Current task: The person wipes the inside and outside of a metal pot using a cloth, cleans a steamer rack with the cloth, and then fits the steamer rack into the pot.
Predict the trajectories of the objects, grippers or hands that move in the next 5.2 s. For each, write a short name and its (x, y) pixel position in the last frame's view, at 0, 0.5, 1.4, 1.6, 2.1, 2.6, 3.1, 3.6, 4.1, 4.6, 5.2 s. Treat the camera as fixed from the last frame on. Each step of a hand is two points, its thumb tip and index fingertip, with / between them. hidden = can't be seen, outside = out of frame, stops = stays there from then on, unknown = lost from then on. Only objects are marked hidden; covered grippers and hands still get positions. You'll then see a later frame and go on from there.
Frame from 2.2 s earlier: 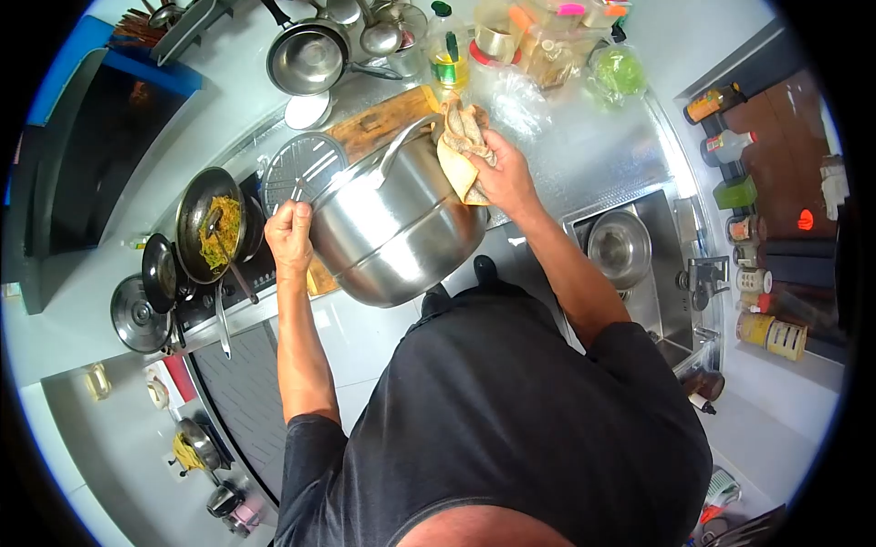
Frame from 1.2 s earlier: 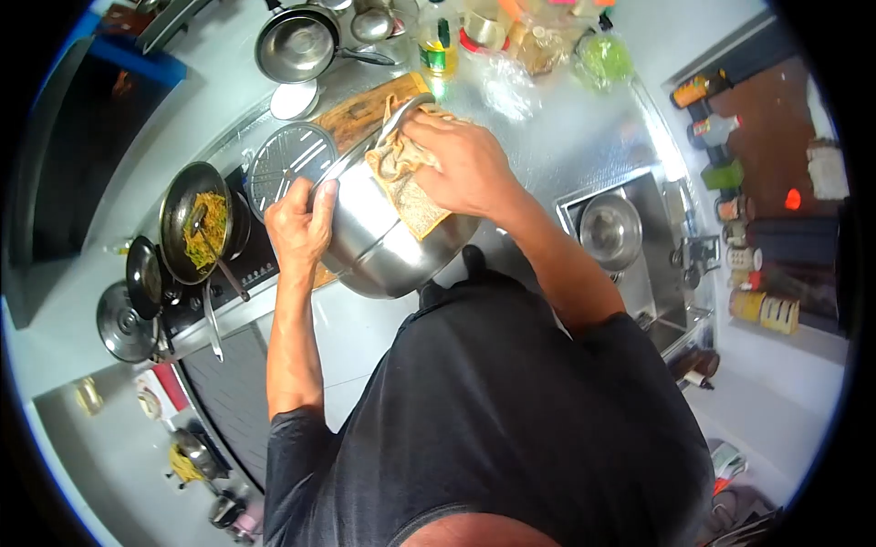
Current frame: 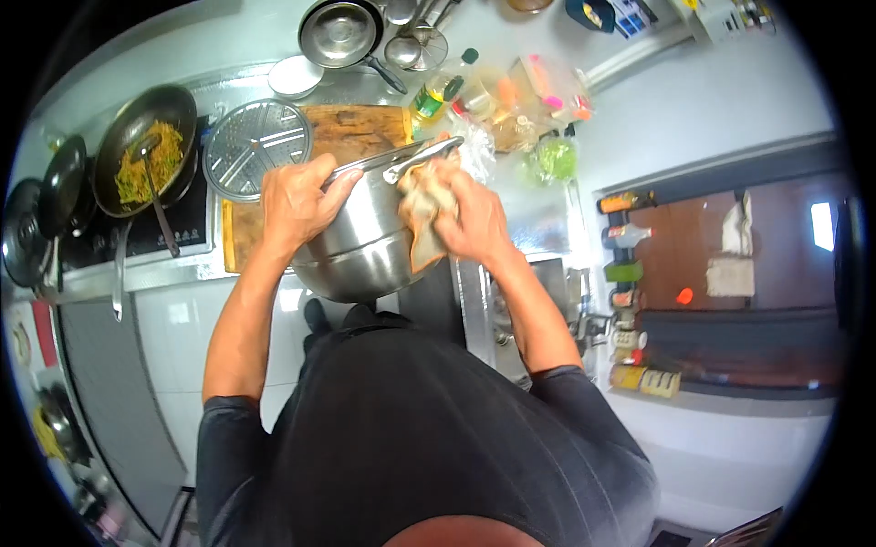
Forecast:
large stainless steel pot: (363, 226) (386, 221) (393, 225) (383, 227) (381, 228) (380, 236) (364, 231) (380, 232) (345, 235) (319, 239) (386, 184)
beige cloth with orange trim: (426, 208) (452, 228) (425, 142) (405, 153) (440, 166) (416, 172) (436, 177) (423, 146) (428, 211) (391, 190) (442, 133)
left hand: (361, 173)/(324, 188) (340, 177)/(311, 189) (344, 179)/(312, 202) (332, 189)/(298, 211) (331, 192)/(290, 214) (327, 195)/(284, 216) (307, 207)/(268, 227) (329, 192)/(288, 215) (278, 218)/(257, 234) (234, 245)/(232, 241) (316, 166)/(309, 196)
right hand: (447, 209)/(441, 176) (458, 228)/(453, 212) (436, 138)/(412, 125) (415, 149)/(386, 143) (458, 149)/(445, 137) (419, 156)/(408, 138) (447, 172)/(449, 159) (434, 157)/(436, 143) (426, 212)/(421, 199) (396, 198)/(389, 182) (447, 147)/(444, 128)

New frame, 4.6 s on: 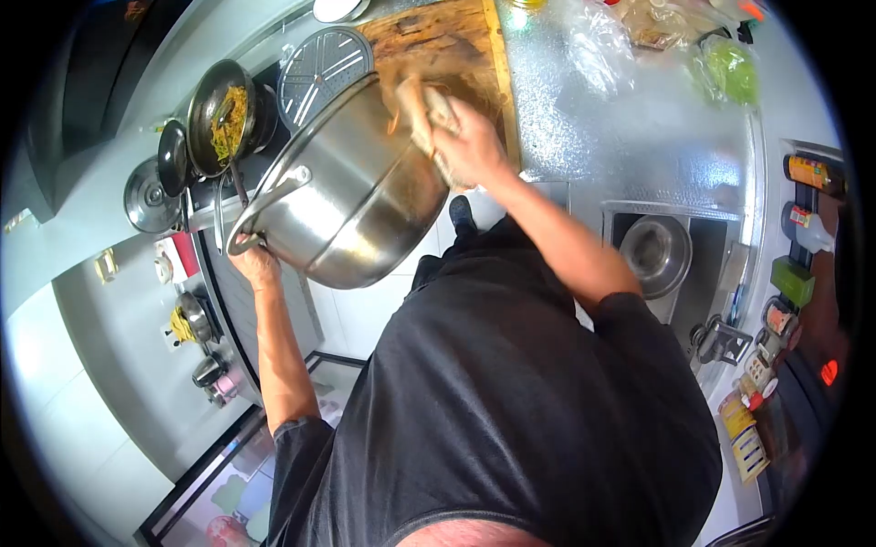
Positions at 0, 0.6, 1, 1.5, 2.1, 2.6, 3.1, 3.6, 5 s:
large stainless steel pot: (346, 189) (391, 125) (372, 137) (342, 143) (331, 144) (318, 170) (315, 145) (312, 175) (311, 155)
beige cloth with orange trim: (424, 120) (451, 38) (333, 178) (309, 193) (240, 168) (335, 62) (244, 192) (316, 66) (290, 241)
left hand: (237, 228)/(251, 214) (265, 152)/(291, 168) (206, 223)/(242, 189) (262, 212)/(255, 201) (273, 248)/(247, 213) (268, 238)/(250, 224) (282, 245)/(263, 224) (292, 248)/(266, 234) (278, 233)/(268, 222)
right hand: (431, 131)/(423, 110) (462, 57)/(458, 27) (362, 263)/(336, 237) (328, 273)/(303, 258) (254, 237)/(241, 213) (332, 64)/(349, 70) (251, 254)/(248, 247) (322, 78)/(328, 73) (328, 259)/(304, 260)

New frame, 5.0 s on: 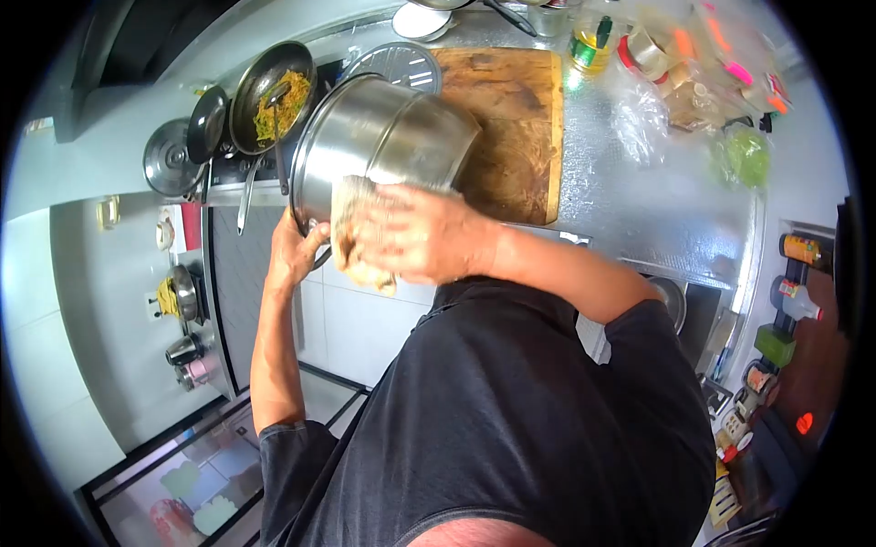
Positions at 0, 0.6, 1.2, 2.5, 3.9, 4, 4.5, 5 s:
large stainless steel pot: (383, 157) (387, 169) (388, 182) (372, 192) (421, 189) (431, 176) (429, 162) (414, 122)
beige cloth with orange trim: (359, 232) (479, 147) (408, 108) (410, 93) (451, 132) (485, 97) (530, 135) (464, 170)
left hand: (334, 224)/(319, 211) (339, 218)/(328, 205) (349, 200)/(346, 191) (344, 214)/(344, 190) (369, 164)/(378, 156) (368, 167)/(377, 161) (358, 156)/(362, 155) (361, 85)/(367, 89)
right hand: (392, 259)/(370, 255) (482, 123)/(465, 129) (432, 147)/(444, 103) (412, 92)/(430, 72) (470, 139)/(482, 115) (493, 92)/(496, 97) (523, 128)/(507, 125) (478, 220)/(468, 199)

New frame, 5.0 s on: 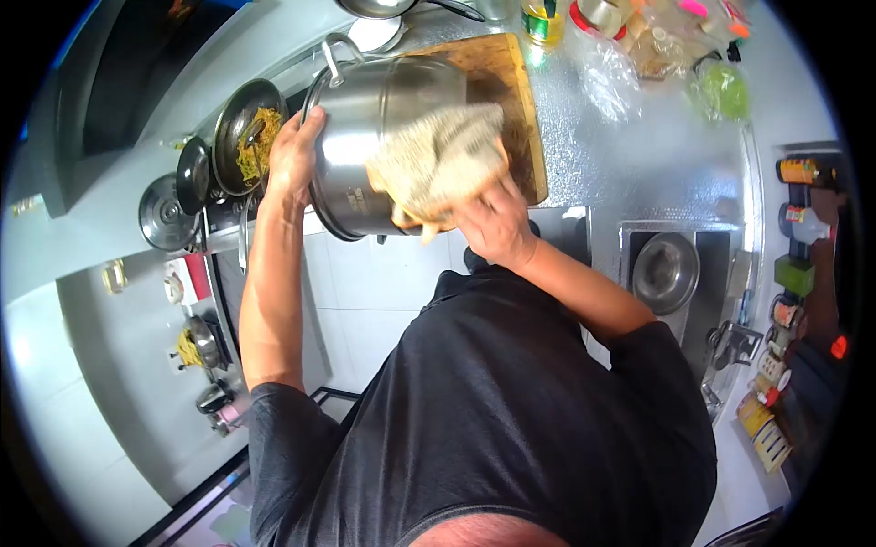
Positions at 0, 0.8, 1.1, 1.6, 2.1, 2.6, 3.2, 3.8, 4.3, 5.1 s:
large stainless steel pot: (381, 130) (420, 126) (418, 126) (424, 127) (409, 160) (395, 157) (314, 119) (371, 117) (442, 128) (452, 140)
beige cloth with orange trim: (438, 164) (357, 216) (342, 196) (388, 219) (374, 146) (474, 86) (494, 130) (475, 198) (527, 221) (610, 243)
left hand: (321, 105)/(330, 109) (310, 97)/(336, 93) (302, 95)/(335, 89) (329, 91)/(353, 89) (325, 122)/(345, 114) (322, 149)/(335, 136) (162, 196)/(184, 159) (325, 175)/(328, 178) (509, 194)/(498, 194) (361, 231)/(365, 226)
right hand: (462, 211)/(447, 192) (389, 253)/(369, 246) (382, 215)/(351, 209) (422, 252)/(395, 244) (386, 141)/(361, 111) (455, 75)/(441, 90) (486, 114)/(454, 110) (485, 174)/(460, 185) (521, 198)/(501, 197) (633, 239)/(627, 218)

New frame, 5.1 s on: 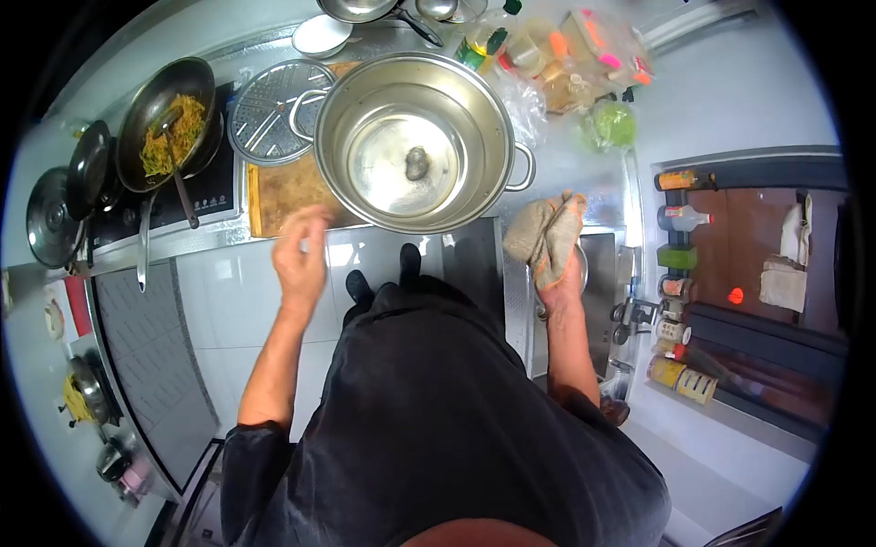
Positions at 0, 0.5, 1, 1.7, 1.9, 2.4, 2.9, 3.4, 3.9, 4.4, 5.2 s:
large stainless steel pot: (413, 144) (413, 144) (366, 176) (307, 207) (314, 196) (344, 177) (365, 176) (367, 178) (373, 182) (422, 281) (422, 281)
beige cloth with orange trim: (545, 235) (540, 237) (516, 231) (428, 114) (430, 110) hidden hidden hidden hidden hidden hidden
round perforated steamer rack: (278, 114) (278, 114) (278, 114) (278, 114) (278, 114) (278, 114) (275, 110) (270, 109) (259, 116) (224, 104) (258, 134)
left hand: (324, 223)/(325, 219) (292, 95)/(286, 98) (254, 199)/(257, 201) (211, 288)/(221, 286) (216, 274)/(226, 272) (227, 243)/(241, 236) (241, 140)/(229, 153) (251, 133)/(255, 138) (232, 148)/(232, 151) (201, 209)/(207, 202) (201, 218)/(209, 206)
right hand: (565, 229)/(554, 216) (560, 229)/(548, 217) (522, 220)/(517, 213) (429, 138)/(427, 136) (424, 157)/(425, 142) (453, 160)/(452, 123) (459, 148)/(462, 137) (462, 153)/(469, 135) (476, 164)/(484, 149) (488, 150)/(500, 137) (412, 137)/(412, 113)

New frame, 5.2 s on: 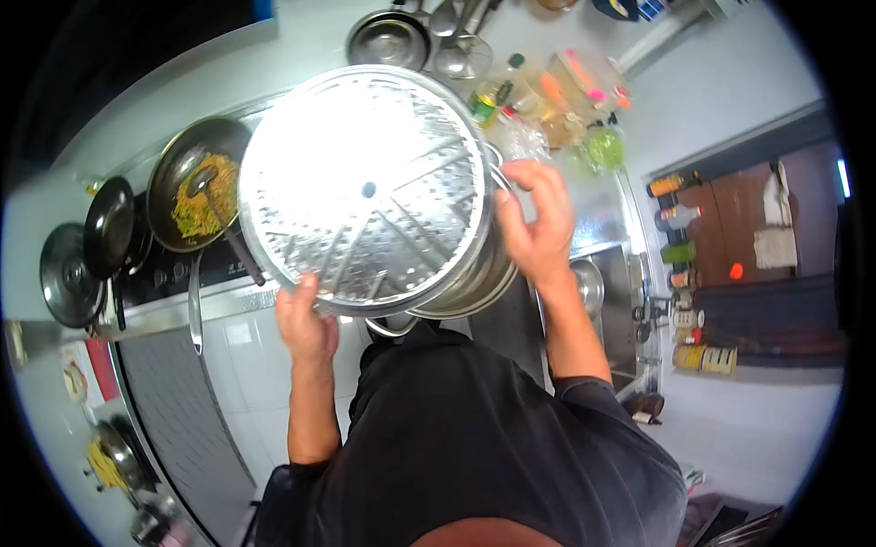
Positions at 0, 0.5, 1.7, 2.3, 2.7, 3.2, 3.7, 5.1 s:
beige cloth with orange trim: hidden hidden (526, 184) (457, 156) (346, 448) (433, 358) (506, 253) (319, 394)
round perforated steamer rack: (367, 190) (319, 213) (422, 233) (394, 317) (455, 239) (382, 276) (360, 303) (452, 312)
left hand: (304, 269)/(307, 258) (263, 328)/(270, 312) (428, 355)/(410, 305) (404, 428)/(400, 393) (421, 395)/(404, 366) (369, 376)/(377, 346) (310, 412)/(329, 360) (444, 405)/(442, 386)
right hand: (508, 191)/(511, 174) (505, 181)/(503, 164) (546, 235)/(551, 201) (484, 208)/(486, 181) (402, 463)/(387, 474) (439, 392)/(434, 389) (530, 271)/(537, 252) (393, 406)/(358, 412)

